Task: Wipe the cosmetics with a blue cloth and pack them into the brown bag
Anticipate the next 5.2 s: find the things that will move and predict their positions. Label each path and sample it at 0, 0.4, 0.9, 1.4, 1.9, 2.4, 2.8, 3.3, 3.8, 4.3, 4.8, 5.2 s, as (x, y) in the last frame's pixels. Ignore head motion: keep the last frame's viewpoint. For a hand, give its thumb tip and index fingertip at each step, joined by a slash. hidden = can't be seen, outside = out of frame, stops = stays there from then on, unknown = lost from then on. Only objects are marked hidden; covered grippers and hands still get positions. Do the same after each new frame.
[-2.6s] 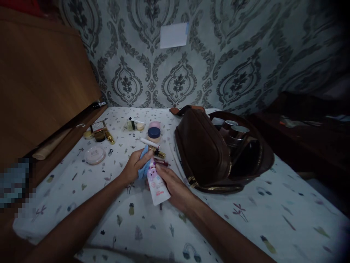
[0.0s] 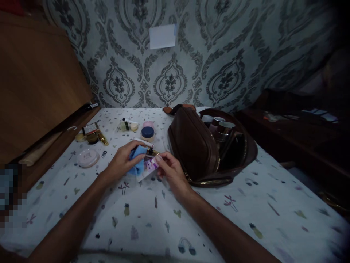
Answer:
white and pink tube with pink cap: (149, 167) (157, 165) (156, 164) (156, 165) (160, 178) (192, 214) (286, 202) (260, 152) (236, 158) (234, 159) (237, 157) (237, 156)
blue cloth: (138, 161) (151, 171) (150, 166) (149, 167) (150, 173) (173, 200) (213, 199) (221, 195) (221, 196) (219, 198) (218, 198) (216, 193)
left hand: (146, 155)/(148, 146) (153, 161)/(159, 154) (157, 169)/(157, 152) (153, 170)/(155, 156) (161, 174)/(158, 178) (195, 199)/(190, 209) (232, 185)/(228, 170) (220, 196)/(224, 179) (218, 196)/(226, 180) (215, 197)/(224, 181) (212, 194)/(223, 180) (194, 185)/(219, 178)
right hand: (156, 156)/(158, 160) (157, 158)/(154, 155) (156, 157)/(156, 153) (155, 158)/(158, 159) (164, 168)/(164, 161) (217, 204)/(201, 184) outside/(304, 159) (270, 138)/(271, 136) (229, 154)/(237, 157) (242, 151)/(232, 149) (253, 156)/(252, 149) (247, 164)/(238, 167)

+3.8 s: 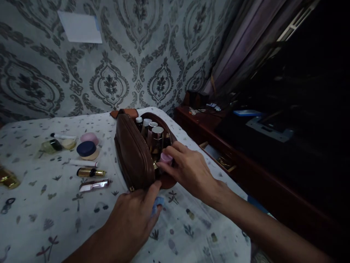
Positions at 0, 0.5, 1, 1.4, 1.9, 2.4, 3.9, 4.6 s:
blue cloth: (157, 204) (157, 205) (156, 205) (153, 203) (149, 199) (142, 206) (81, 189) (87, 190)
left hand: (156, 204)/(161, 184) (154, 205)/(161, 184) (152, 203)/(160, 184) (135, 202)/(156, 184) (145, 203)/(160, 185) (143, 205)/(154, 187) (83, 188)/(89, 182) (90, 190)/(88, 188)
right hand: (159, 160)/(165, 160) (166, 156)/(162, 153) (173, 159)/(172, 152) (171, 166)/(167, 169) (180, 180)/(177, 186) (171, 175)/(162, 167) (100, 191)/(87, 186) (89, 197)/(84, 191)

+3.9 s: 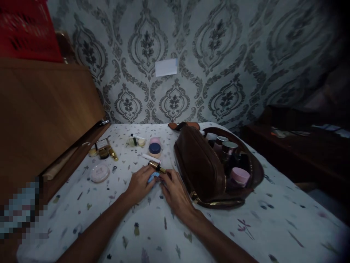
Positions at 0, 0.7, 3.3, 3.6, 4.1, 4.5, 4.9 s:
blue cloth: (154, 177) (156, 180) hidden (119, 141) (113, 150) stops
slim white tube with black cap: (138, 137) (138, 137) (138, 137) (138, 137) (132, 141) (126, 143) (120, 147)
left hand: (155, 176)/(159, 174) (158, 180)/(156, 178) (134, 138)/(133, 135) (129, 138)/(128, 136) (121, 149)/(120, 145) (122, 144)/(122, 140) (123, 144)/(122, 140)
right hand: (166, 184)/(157, 176) (160, 185)/(156, 179) (166, 183)/(158, 182) stops

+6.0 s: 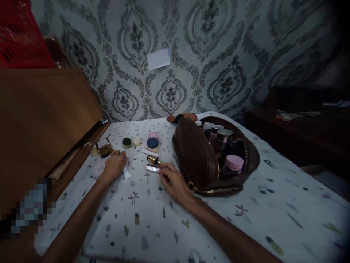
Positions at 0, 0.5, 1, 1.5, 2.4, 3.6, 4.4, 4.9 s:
blue cloth: (122, 174) (136, 178) (146, 180) (145, 183) (153, 179) (156, 177) (150, 176) (150, 178)
slim white tube with black cap: (126, 172) (147, 180) (155, 181) (151, 189) (158, 175) (160, 176) (156, 173) (156, 176)
left hand: (126, 158)/(126, 158) (145, 161)/(143, 165) (147, 159)/(150, 161) (146, 160)/(152, 166) (160, 186)/(164, 182) (158, 182)/(161, 173) (156, 182)/(159, 183) (156, 184)/(156, 184)
right hand: (162, 176)/(157, 176) (151, 187)/(150, 181) (152, 181)/(152, 173) (149, 189)/(152, 180) (159, 170)/(161, 168) (158, 168)/(164, 176) (157, 173)/(155, 169) (156, 171)/(157, 168)

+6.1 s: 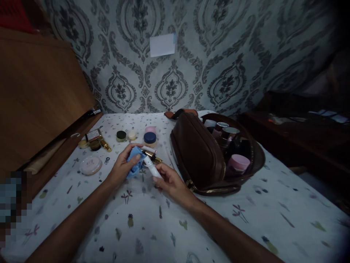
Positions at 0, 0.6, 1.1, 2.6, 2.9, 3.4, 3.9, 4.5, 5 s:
blue cloth: (136, 161) (134, 162) (141, 170) (141, 183) (140, 181) (137, 184) (136, 182) (137, 183) (161, 191)
slim white tube with black cap: (153, 169) (154, 170) (155, 174) (148, 187) (147, 186) (150, 181) (151, 176) (158, 176) (218, 181)
left hand: (141, 155)/(142, 148) (142, 155)/(142, 158) (147, 158)/(150, 161) (154, 169)/(156, 182) (152, 179)/(153, 183) (150, 181)/(152, 183) (146, 186)/(152, 178) (146, 190)/(150, 176) (177, 191)/(175, 185)
right hand: (151, 178)/(153, 175) (157, 168)/(158, 171) (157, 168)/(155, 173) (158, 167)/(154, 166) (161, 166)/(158, 165) (162, 165)/(160, 163) (161, 165)/(159, 163) (169, 164)/(166, 162) (256, 171)/(241, 164)

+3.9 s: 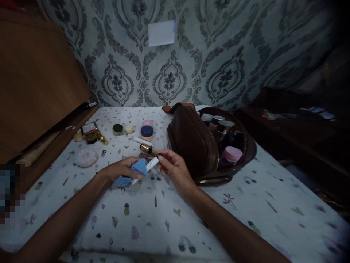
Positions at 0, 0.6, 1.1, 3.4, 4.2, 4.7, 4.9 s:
blue cloth: (133, 172) (134, 174) (157, 181) (202, 178) (203, 181) hidden hidden
slim white tube with black cap: (148, 167) (155, 167) (212, 169) (285, 121) hidden hidden hidden
left hand: (143, 176)/(148, 169) (142, 180)/(147, 167) (172, 181)/(171, 175) (185, 169)/(215, 165) (197, 181)/(212, 174) unknown
right hand: (158, 156)/(156, 154) (166, 154)/(163, 154) (249, 158)/(235, 152) (302, 118)/(293, 111) unknown

